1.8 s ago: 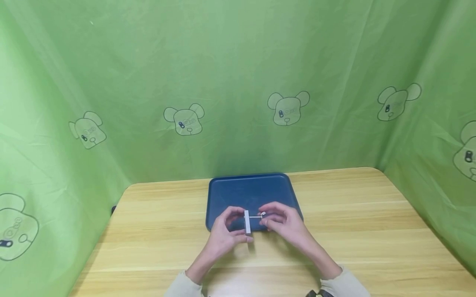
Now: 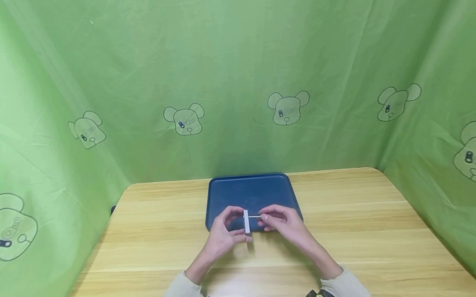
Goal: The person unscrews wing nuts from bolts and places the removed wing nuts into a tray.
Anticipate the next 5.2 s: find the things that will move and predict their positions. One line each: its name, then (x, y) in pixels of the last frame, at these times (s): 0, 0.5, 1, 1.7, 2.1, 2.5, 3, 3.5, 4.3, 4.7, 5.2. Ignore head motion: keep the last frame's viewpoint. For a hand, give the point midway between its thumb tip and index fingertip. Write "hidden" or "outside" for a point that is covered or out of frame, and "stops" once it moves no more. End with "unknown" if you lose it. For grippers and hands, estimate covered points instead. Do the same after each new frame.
gray metal plate with bolt: (247, 222) (247, 223) (247, 223) (247, 223) (247, 222) (246, 222) (239, 216) (226, 220) (222, 234) (233, 242) (249, 241)
small metal wing nut: (263, 216) (264, 216) (263, 217) (262, 217) (262, 217) (261, 235) (251, 235) (242, 236) hidden hidden (255, 204)
left hand: (260, 224) (260, 224) (260, 224) (260, 224) (260, 224) (260, 224) (252, 217) (239, 221) (235, 232) (245, 238) (260, 239)
right hand: (271, 214) (272, 215) (272, 216) (272, 213) (272, 214) (274, 217) (265, 225) (251, 235) (259, 234) (268, 219) (264, 202)

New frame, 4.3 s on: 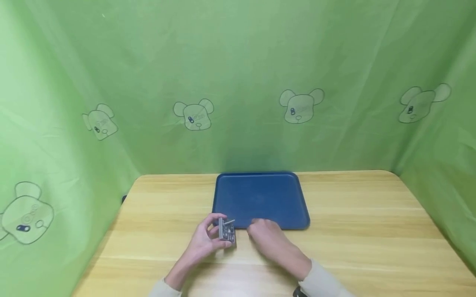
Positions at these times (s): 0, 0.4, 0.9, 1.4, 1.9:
gray metal plate with bolt: (227, 231) (238, 239) (254, 240) (253, 242) (256, 245)
left hand: (240, 230) (250, 236) (265, 238) (266, 239) (268, 243)
right hand: (263, 233) (274, 219) (271, 201) (269, 198) (268, 198)

